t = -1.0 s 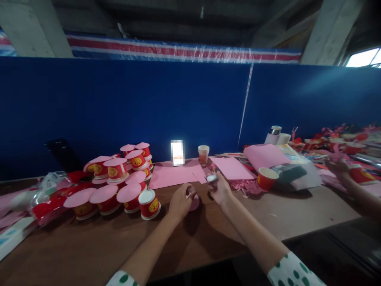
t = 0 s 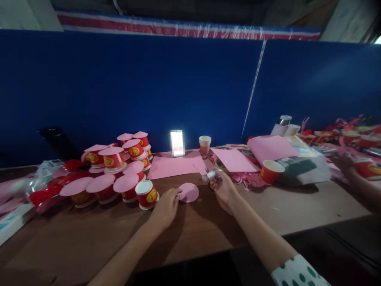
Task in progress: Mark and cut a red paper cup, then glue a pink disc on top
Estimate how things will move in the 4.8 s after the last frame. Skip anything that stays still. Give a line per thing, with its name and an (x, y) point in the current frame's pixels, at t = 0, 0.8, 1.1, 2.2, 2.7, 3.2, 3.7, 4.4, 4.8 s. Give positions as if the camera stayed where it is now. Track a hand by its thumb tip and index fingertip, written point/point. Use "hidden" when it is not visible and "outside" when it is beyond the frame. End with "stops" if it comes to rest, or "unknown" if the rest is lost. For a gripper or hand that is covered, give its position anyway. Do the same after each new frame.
pink paper disc: (188, 192) (186, 193) (187, 194) (185, 194) (184, 194) (180, 198) (179, 199) (182, 192) (181, 187)
white glue stick: (211, 175) (197, 179) (197, 181) (197, 181) (196, 188) (193, 190) (192, 192) (196, 181) (194, 191)
left hand: (178, 195)/(183, 191) (184, 200)/(185, 193) (181, 203)/(184, 193) (184, 209)/(184, 200) (183, 210)/(184, 203) (184, 210)/(185, 204) (182, 210)/(183, 204) stops
right hand: (215, 170)/(215, 169) (196, 176)/(197, 177) (197, 177)/(197, 177) (196, 181)/(196, 180) (193, 188)/(194, 188) (188, 192)/(190, 194) (188, 196)/(189, 194) (195, 183)/(196, 182) (195, 195)/(191, 191)

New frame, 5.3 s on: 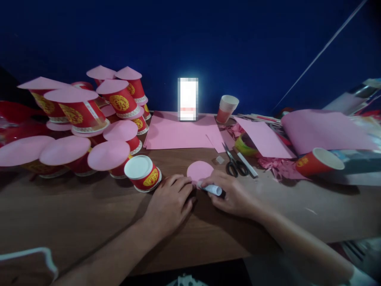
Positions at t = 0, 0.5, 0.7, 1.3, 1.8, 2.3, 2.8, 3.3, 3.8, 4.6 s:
white glue stick: (212, 189) (208, 182) (206, 179) (206, 177) (212, 171) (207, 174) (210, 170) (209, 173) (209, 178) (209, 170)
left hand: (193, 198)/(197, 188) (193, 197)/(197, 188) (193, 197)/(195, 190) (193, 196)/(195, 191) (194, 196)/(195, 190) (192, 194)/(194, 182) (188, 192)/(196, 180) stops
right hand: (213, 193)/(200, 187) (207, 186)/(203, 187) (204, 178)/(203, 183) (203, 182)/(201, 181) (210, 174)/(208, 174) (205, 178)/(202, 175) (207, 173)/(204, 173) (206, 176)/(203, 175) (206, 178)/(205, 181) (206, 174)/(203, 172)

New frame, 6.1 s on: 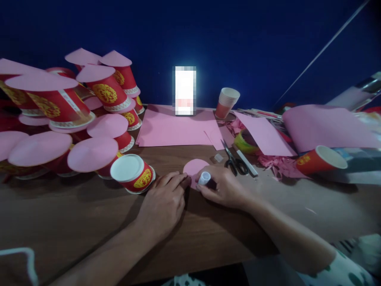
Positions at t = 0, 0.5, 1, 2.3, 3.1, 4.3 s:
pink paper disc: (196, 172) (198, 175) (195, 179) (191, 173) (197, 162) (197, 161)
white glue stick: (204, 180) (231, 145) (229, 144) (224, 160) stops
left hand: (183, 193)/(192, 179) (184, 192)/(192, 180) (186, 193)/(190, 186) (180, 190)/(184, 177) (189, 167)/(181, 150) (194, 169)/(185, 156)
right hand: (201, 184)/(200, 184) (227, 149)/(231, 140) (229, 147)/(228, 141) (201, 174)/(204, 168) (215, 161)/(211, 155) (209, 170)/(211, 164)

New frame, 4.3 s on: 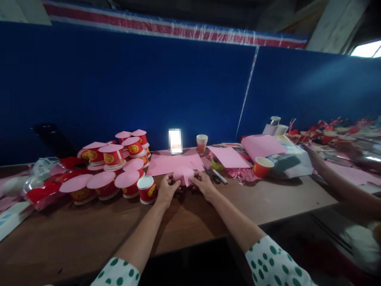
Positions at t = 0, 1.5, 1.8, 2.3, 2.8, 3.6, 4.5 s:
pink paper disc: (183, 176) (186, 176) (186, 176) (187, 177) (189, 179) (191, 180) (187, 176)
left hand: (182, 180)/(177, 175) (187, 182)/(179, 172) (187, 182)/(179, 172) (188, 184)/(179, 171) (189, 189)/(182, 172) (190, 188)/(183, 172) (188, 184)/(179, 171)
right hand: (189, 178)/(192, 177) (190, 176)/(193, 178) (190, 176)/(194, 178) (190, 176)/(191, 174) (191, 177)/(192, 173) (191, 177)/(194, 171) (190, 179)/(191, 169)

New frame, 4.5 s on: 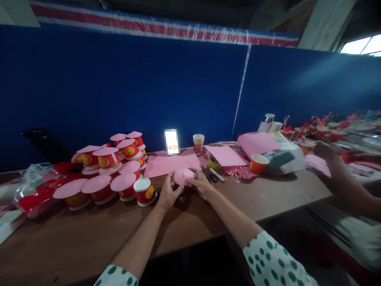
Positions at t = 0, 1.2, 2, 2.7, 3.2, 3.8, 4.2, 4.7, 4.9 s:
pink paper disc: (184, 176) (183, 188) (183, 192) (184, 191) (183, 189) (181, 183) (181, 187) stops
black-handled scissors: (210, 174) (210, 174) (210, 174) (210, 174) (210, 174) (210, 174) (203, 171) (204, 167) (201, 164)
left hand: (185, 184)/(176, 171) (184, 185)/(181, 176) (184, 183)/(182, 186) (183, 183)/(182, 186) (184, 184)/(183, 184) (181, 178)/(181, 178) (182, 181)/(183, 180) (182, 179)/(184, 179) (181, 179)/(181, 177)
right hand: (187, 180)/(188, 169) (185, 184)/(185, 173) (184, 186)/(184, 175) (184, 186)/(183, 176) (184, 183)/(184, 177) (200, 163)/(200, 168) (208, 178)/(209, 176) (211, 174)/(207, 170) (206, 170)/(203, 167)

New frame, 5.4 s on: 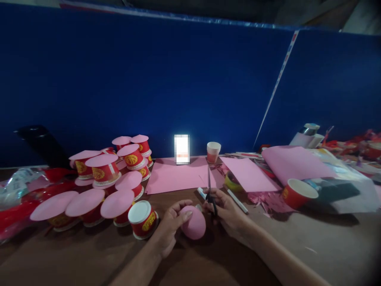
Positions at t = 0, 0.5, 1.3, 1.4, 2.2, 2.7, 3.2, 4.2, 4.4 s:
black-handled scissors: (210, 196) (208, 205) (207, 210) (206, 212) (207, 216) stops
left hand: (191, 212)/(189, 203) (194, 215)/(192, 205) (191, 212)/(192, 213) (191, 212)/(192, 214) (195, 218)/(196, 220) stops
right hand: (207, 205)/(205, 192) (203, 224)/(202, 208) (212, 224)/(204, 221) (214, 226)/(206, 227) (217, 232)/(206, 230) stops

